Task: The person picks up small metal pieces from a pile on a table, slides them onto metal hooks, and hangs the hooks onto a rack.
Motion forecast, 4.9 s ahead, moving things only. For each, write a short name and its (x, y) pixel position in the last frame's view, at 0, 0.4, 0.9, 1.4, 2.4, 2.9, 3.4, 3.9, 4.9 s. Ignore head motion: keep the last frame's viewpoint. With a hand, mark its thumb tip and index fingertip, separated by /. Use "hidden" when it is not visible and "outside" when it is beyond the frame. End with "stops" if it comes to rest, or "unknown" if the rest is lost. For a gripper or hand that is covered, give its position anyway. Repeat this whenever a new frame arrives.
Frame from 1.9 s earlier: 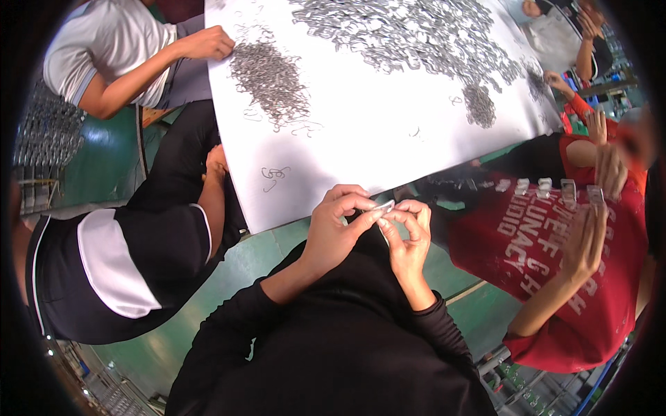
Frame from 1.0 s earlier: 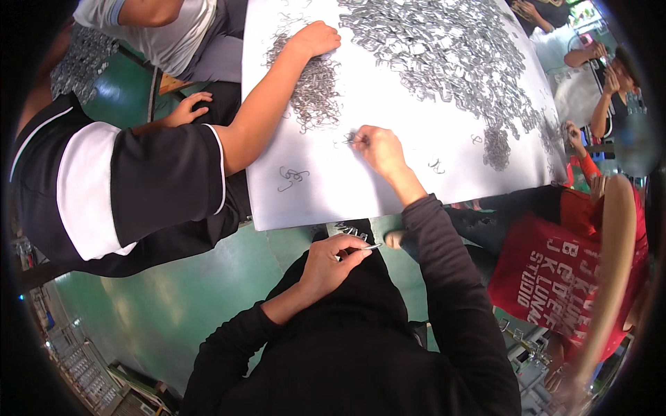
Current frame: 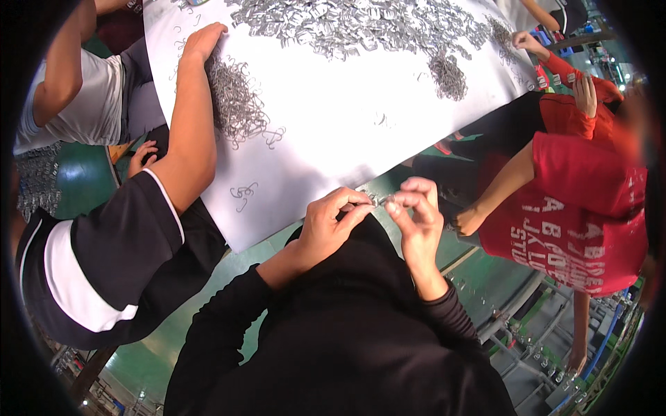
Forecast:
chain of metal buckles and hooks: (377, 201) (392, 190) (391, 186) (386, 193) (365, 209) (391, 195) (399, 186) (385, 191) (333, 223)
small metal buckle: hidden hidden hidden hidden hidden hidden (331, 71) (378, 166) hidden
left hand: (363, 202)/(362, 194) (340, 60)/(338, 49) (369, 129)/(365, 124) (375, 199)/(374, 191) (358, 219)/(357, 212) (381, 209)/(380, 202) (334, 80)/(319, 72) (376, 165)/(378, 154) (350, 237)/(353, 217)
right hand: (384, 206)/(392, 199) (401, 208)/(403, 206) (401, 197)/(402, 191) (389, 201)/(397, 195) (384, 174)/(383, 175) (400, 199)/(404, 194) (408, 202)/(414, 197) (394, 202)/(392, 198) (292, 140)/(291, 137)

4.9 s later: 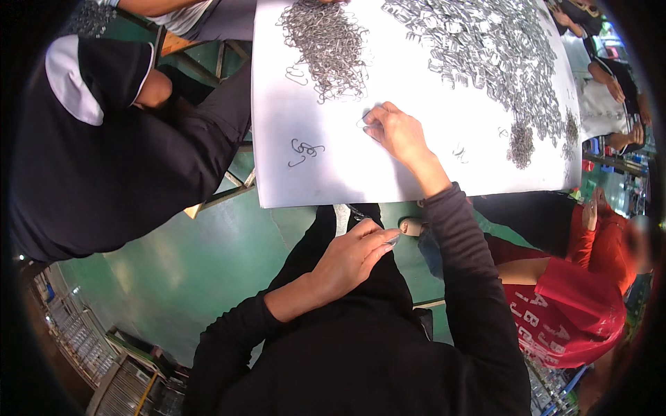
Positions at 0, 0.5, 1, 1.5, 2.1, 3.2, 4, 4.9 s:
chain of metal buckles and hooks: (377, 229) (387, 238) (412, 224) (427, 227) (433, 230) (406, 257) (405, 302) (436, 387)
left hand: (386, 250)/(397, 233) (388, 248)/(395, 238) (409, 235)/(420, 226) (429, 159)/(434, 147) (434, 86)/(429, 73) (394, 274)/(402, 268) (392, 325)/(402, 319) (433, 402)/(446, 408)
right hand: (371, 125)/(372, 122) (386, 123)/(388, 122) (447, 232)/(442, 233) (452, 245)/(456, 244) (455, 250)/(462, 250) (400, 274)/(410, 274) (450, 261)/(451, 249) outside/(439, 414)

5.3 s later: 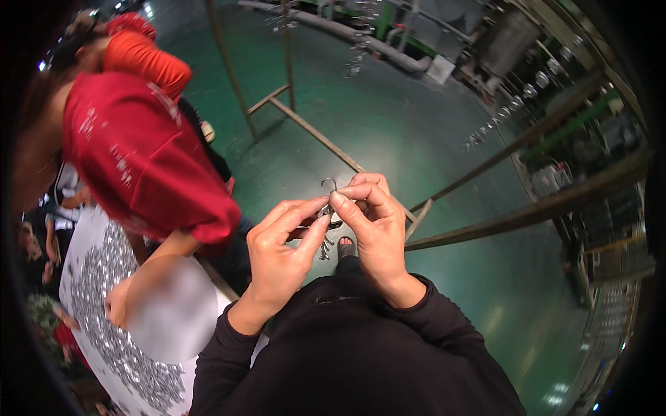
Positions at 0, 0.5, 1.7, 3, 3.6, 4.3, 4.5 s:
chain of metal buckles and hooks: (328, 220) (447, 157) (529, 99) (516, 107) stops
left hand: (323, 220)/(324, 196) (401, 157)/(396, 111) (331, 107)/(331, 95) (332, 118)/(331, 105) (343, 140)/(344, 128) (302, 210)/(302, 196) (294, 223)/(293, 209)
right hand: (334, 201)/(335, 196) (489, 124)/(491, 121) (598, 50)/(600, 53) (454, 173)/(458, 176) (467, 167)/(468, 169) stops

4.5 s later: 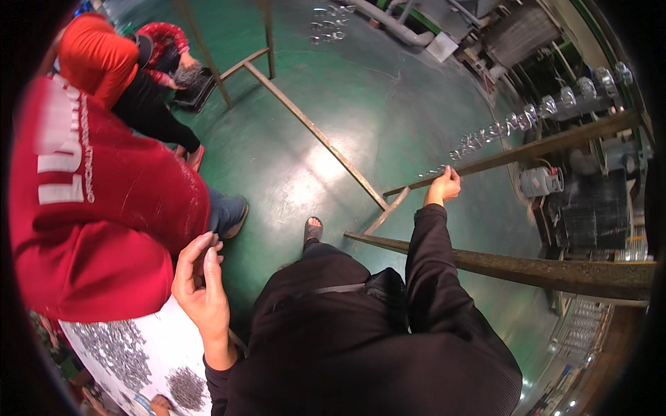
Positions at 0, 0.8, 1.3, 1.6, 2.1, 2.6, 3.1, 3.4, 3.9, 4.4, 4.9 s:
short chain of metal buckles and hooks: (434, 172) (238, 244) (186, 318) (176, 324) (190, 349) (210, 360) (207, 357) (202, 357) (195, 343) (183, 314) (177, 320)
small metal buckle: hidden (147, 337) (157, 335) (164, 331) hidden hidden hidden hidden hidden hidden hidden
left hand: (210, 251)/(209, 235) (152, 331)/(147, 334) (158, 334)/(154, 331) (165, 333)/(158, 325) (186, 357)/(172, 349) (212, 360)/(206, 358) (213, 357)/(198, 353) (211, 355)/(188, 359) (201, 347)/(176, 350) (101, 301)/(98, 306) (132, 308)/(123, 306)
right hand: (448, 165)/(449, 170) (251, 224)/(249, 223) (191, 311)/(189, 311) (178, 319)/(173, 315) (200, 343)/(194, 342) (195, 355)/(194, 354) (182, 346)/(183, 343) (198, 355)/(197, 352) (197, 338)/(190, 334) (191, 311)/(188, 310) (186, 320)/(180, 320)

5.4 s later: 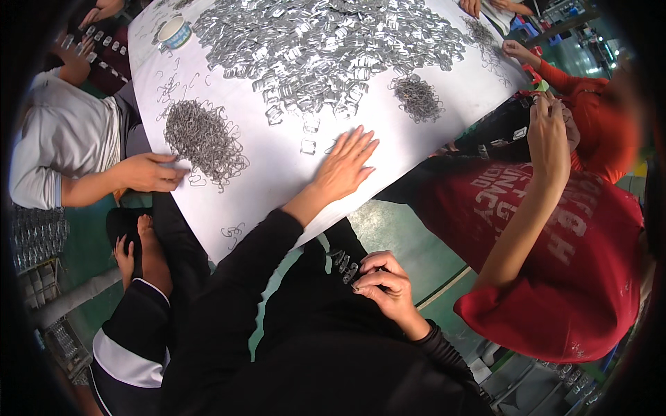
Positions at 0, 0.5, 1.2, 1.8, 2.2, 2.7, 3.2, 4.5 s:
short chain of metal buckles and hooks: (346, 266) (330, 283) (313, 291) (339, 269) (341, 261) (328, 263) (326, 269) (294, 279)
few metal buckles: hidden hidden hidden hidden (307, 144) (298, 180) (305, 265) (275, 283)
left hand: (371, 169)/(377, 142) (301, 211)/(294, 189) (259, 210)/(235, 195) (384, 169)/(375, 140) (312, 152)/(310, 135) (296, 182)/(299, 176) (317, 270)/(317, 262) (289, 287)/(284, 277)
right hand: (354, 290)/(357, 284) (339, 300)/(342, 293) (326, 311)/(328, 305) (348, 296)/(353, 289) (348, 284)/(352, 279) (335, 273)/(340, 269) (328, 277)/(333, 272) (305, 292)/(306, 289)

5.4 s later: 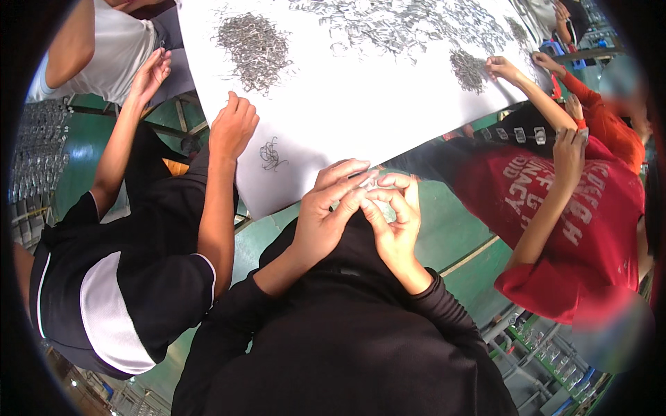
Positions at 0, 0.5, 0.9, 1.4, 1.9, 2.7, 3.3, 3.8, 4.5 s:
short chain of metal buckles and hooks: (368, 185) (346, 203) (340, 211) (334, 220) (339, 218) (374, 201) (384, 192) (385, 188) (355, 201)
small metal buckle: hidden hidden hidden hidden (357, 106) (367, 114) (375, 121) (384, 181) hidden
left hand: (360, 192)/(369, 176) (357, 217)/(359, 194) (351, 223)/(351, 202) (343, 233)/(345, 212) (346, 229)/(352, 207) (369, 211)/(364, 202) (371, 124)/(371, 113) (378, 189)/(383, 178) (358, 211)/(361, 198)
right hand: (363, 202)/(368, 196) (310, 82)/(313, 82) (297, 93)/(302, 91) (296, 84)/(299, 84) (311, 64)/(312, 65) (378, 206)/(384, 200) (389, 211)/(397, 205) (376, 206)/(384, 197) (350, 92)/(349, 88)

